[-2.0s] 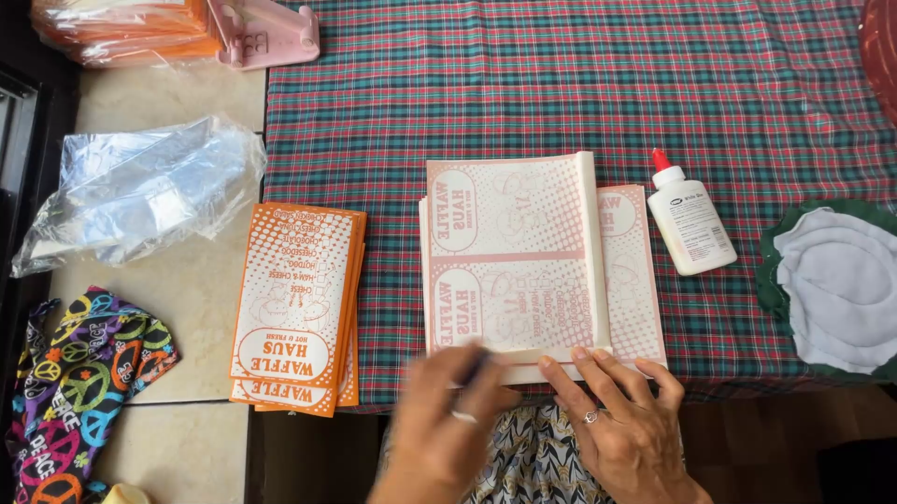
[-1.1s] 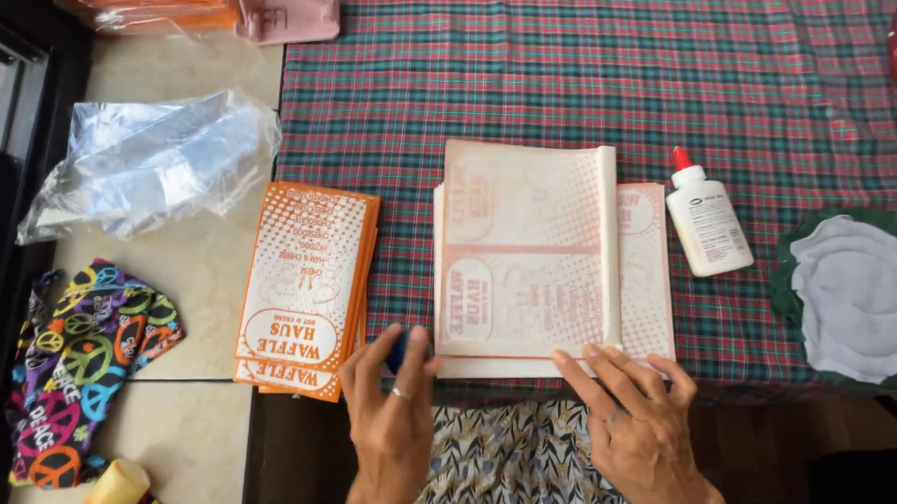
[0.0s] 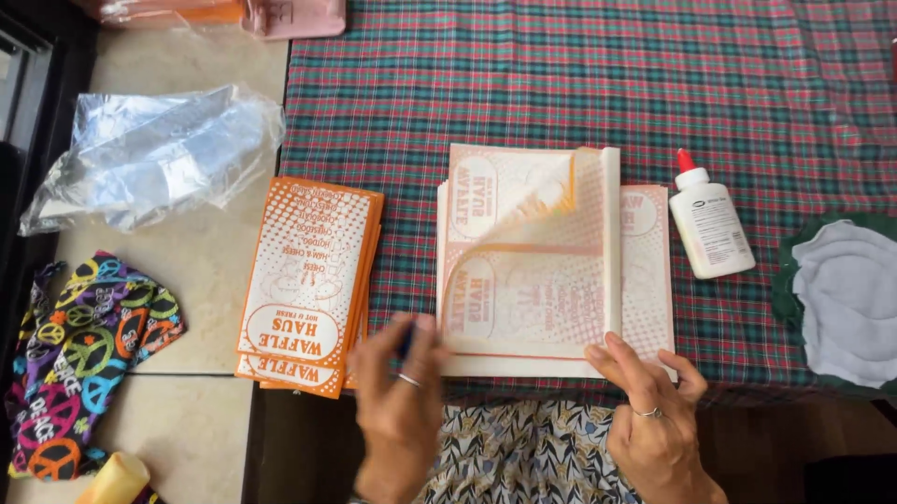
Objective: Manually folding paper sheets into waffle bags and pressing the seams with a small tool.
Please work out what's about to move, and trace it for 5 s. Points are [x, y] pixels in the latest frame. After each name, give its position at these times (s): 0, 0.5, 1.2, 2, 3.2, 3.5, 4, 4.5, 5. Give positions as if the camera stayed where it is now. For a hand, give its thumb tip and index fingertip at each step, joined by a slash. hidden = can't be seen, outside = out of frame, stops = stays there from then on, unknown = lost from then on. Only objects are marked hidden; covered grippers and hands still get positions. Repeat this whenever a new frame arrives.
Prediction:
small round blue pressing tool: [409, 339] [381, 330] [565, 357] [676, 343] [636, 246] stops
orange printed waffle bag sheet: [533, 255] [533, 249] [528, 255] [515, 270] [505, 346] [509, 381] [533, 412] stops
left hand: [437, 344]/[426, 322] [411, 336]/[405, 308] [550, 385]/[533, 347] [567, 411]/[541, 372] [592, 449]/[582, 454] [550, 379]/[564, 343] [562, 374]/[568, 355] [542, 359]/[536, 351] [527, 362]/[524, 352]
right hand: [643, 384]/[610, 340] [639, 374]/[608, 335] [554, 367]/[573, 357] [654, 349]/[678, 333] [603, 306]/[594, 288] [587, 374]/[576, 348] [589, 400]/[579, 370] [621, 440]/[598, 434] [615, 464]/[615, 443]

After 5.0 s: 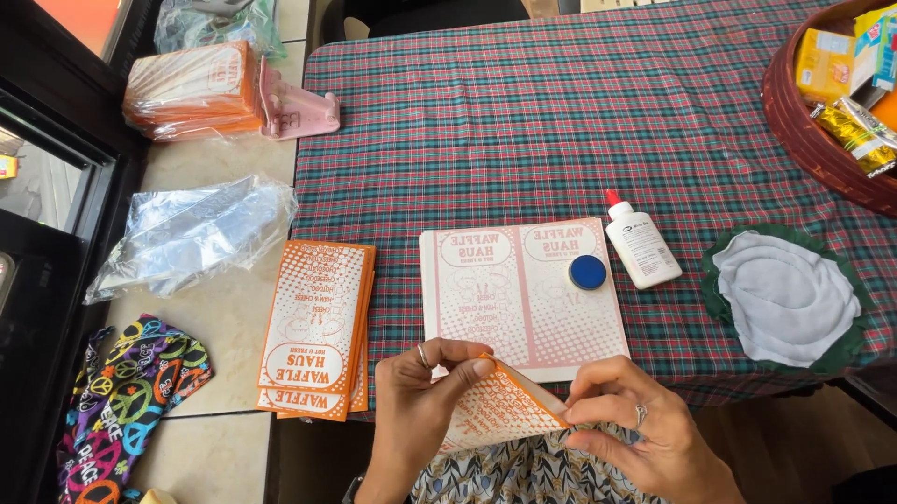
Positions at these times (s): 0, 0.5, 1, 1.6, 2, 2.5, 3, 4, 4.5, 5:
small round blue pressing tool: [587, 272] [587, 272] [587, 272] [587, 272] [587, 272] [587, 272] [587, 272] [587, 272] [555, 324] [538, 355]
orange printed waffle bag sheet: [500, 406] [501, 409] [504, 402] [511, 274] [494, 285] [493, 292] stops
left hand: [492, 363]/[490, 357] [496, 376]/[493, 363] [492, 364]/[490, 359] [492, 340]/[496, 336] [479, 372]/[499, 349] [464, 376]/[479, 359] [480, 376]/[478, 363] [477, 361]/[474, 347] [478, 361]/[473, 353] [474, 362]/[471, 360]
right hand: [571, 438]/[568, 420] [571, 430]/[565, 424] [573, 420]/[566, 398] [594, 334]/[594, 332] [563, 346]/[566, 343] [548, 360]/[531, 349] [542, 361]/[530, 349] [548, 364]/[532, 350] [540, 343]/[536, 311] [519, 366]/[520, 332]

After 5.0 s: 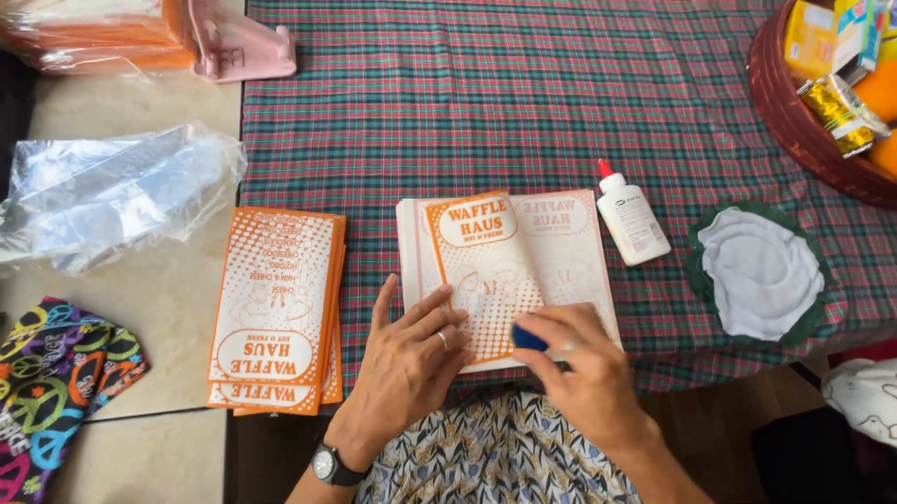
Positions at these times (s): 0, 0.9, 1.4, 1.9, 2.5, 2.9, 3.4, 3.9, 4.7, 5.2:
small round blue pressing tool: [530, 337] [519, 213] [497, 315] [509, 339] [616, 312] [529, 242] [613, 322] [685, 301] [682, 287] [682, 287]
orange printed waffle bag sheet: [485, 280] [486, 270] [486, 266] [489, 267] [495, 274] [493, 276] [500, 275] [483, 349] [282, 291] [282, 291]
stack of printed paper sheets: [549, 272] [549, 272] [549, 272] [549, 272] [549, 272] [549, 272] [549, 272] [549, 272] [549, 272] [524, 239]
pale printed waffle bag sheet: [555, 269] [555, 269] [555, 269] [555, 269] [555, 269] [555, 269] [555, 269] [555, 269] [555, 269] [518, 264]
left hand: [469, 350]/[464, 347] [471, 340]/[488, 325] [469, 341]/[459, 268] [477, 340]/[469, 277] [478, 342]/[477, 303] [478, 345]/[478, 314] [474, 356]/[481, 319] [491, 398]/[496, 395] [414, 323]/[358, 275] [447, 365]/[434, 306]
right hand: [515, 352]/[518, 316] [501, 225]/[504, 195] [482, 324]/[485, 289] [495, 351]/[498, 320] [596, 317]/[605, 288] [510, 253]/[519, 224] [593, 321]/[601, 300] [666, 311]/[692, 286] [597, 338]/[614, 290] [599, 348]/[611, 309]

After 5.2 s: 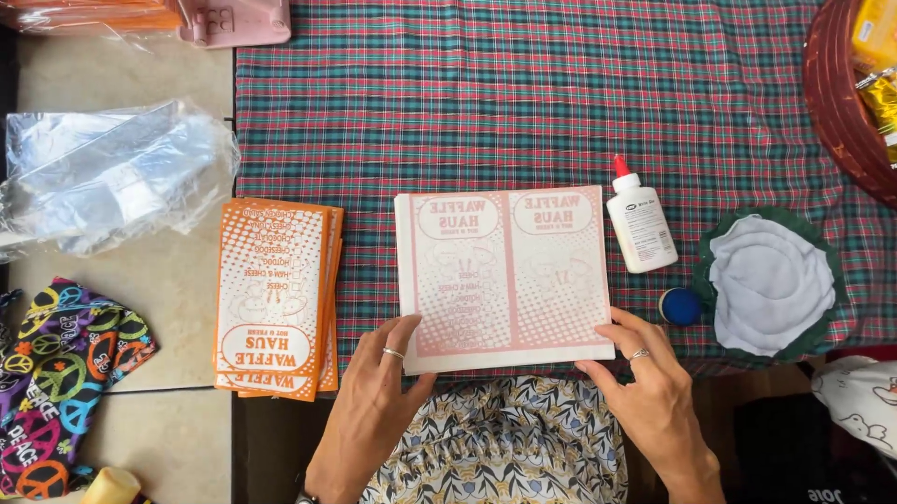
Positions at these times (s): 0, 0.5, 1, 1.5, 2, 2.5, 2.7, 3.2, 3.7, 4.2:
left hand: [430, 372]/[418, 318] [437, 383]/[408, 316] [429, 373]/[398, 308] [428, 383]/[392, 286] [431, 378]/[394, 286] [433, 374]/[408, 301] [432, 372]/[411, 309] [442, 376]/[419, 334] [435, 377]/[416, 338] [436, 380]/[416, 341]
right hand: [582, 363]/[599, 330] [572, 351]/[612, 275] [433, 255]/[435, 199] [566, 323]/[596, 288] [574, 376]/[615, 296] [580, 378]/[614, 291] [585, 372]/[601, 313] [590, 373]/[590, 340] [492, 378]/[499, 350] [494, 374]/[498, 349]

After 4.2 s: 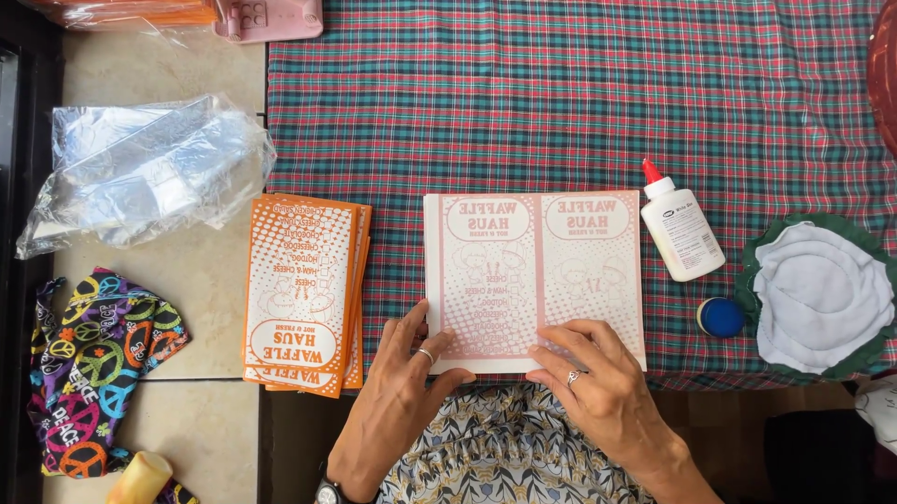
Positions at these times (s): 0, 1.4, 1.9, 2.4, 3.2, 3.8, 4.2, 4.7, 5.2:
left hand: [469, 376]/[450, 336] [471, 378]/[451, 336] [474, 390]/[452, 332] [456, 375]/[443, 361] [457, 373]/[446, 359] [451, 367]/[448, 360] [447, 360]/[441, 358] stops

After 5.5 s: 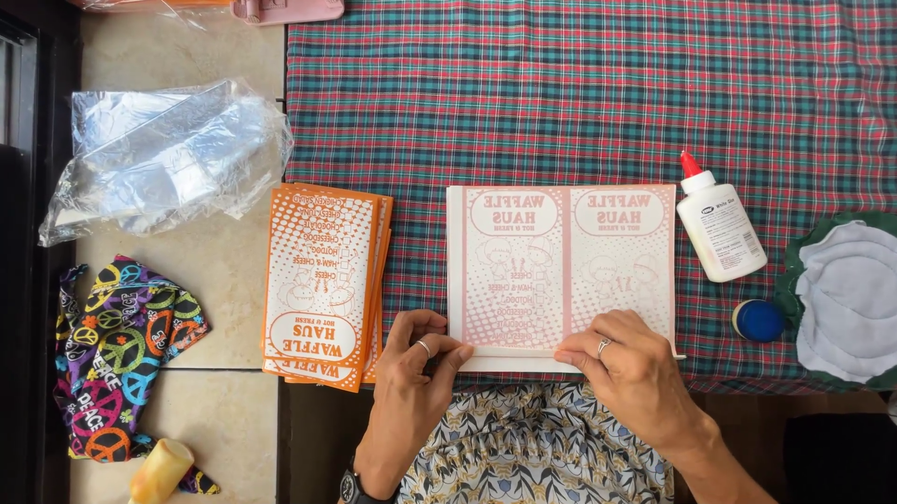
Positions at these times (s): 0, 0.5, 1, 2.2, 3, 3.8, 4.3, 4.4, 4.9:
left hand: [466, 348]/[461, 350] [468, 341]/[460, 346] [468, 337]/[458, 344] [496, 389]/[503, 349] [529, 443]/[565, 345] [541, 442]/[577, 342] [542, 438]/[588, 344] [540, 440]/[588, 345] [538, 428]/[587, 343]
right hand: [556, 355]/[564, 345] [557, 349]/[570, 341] [558, 341]/[570, 335] [560, 340]/[574, 338] [603, 346]/[608, 338] [637, 344]/[645, 347] [626, 343]/[642, 343] [629, 347]/[650, 347] [644, 340]/[672, 337]

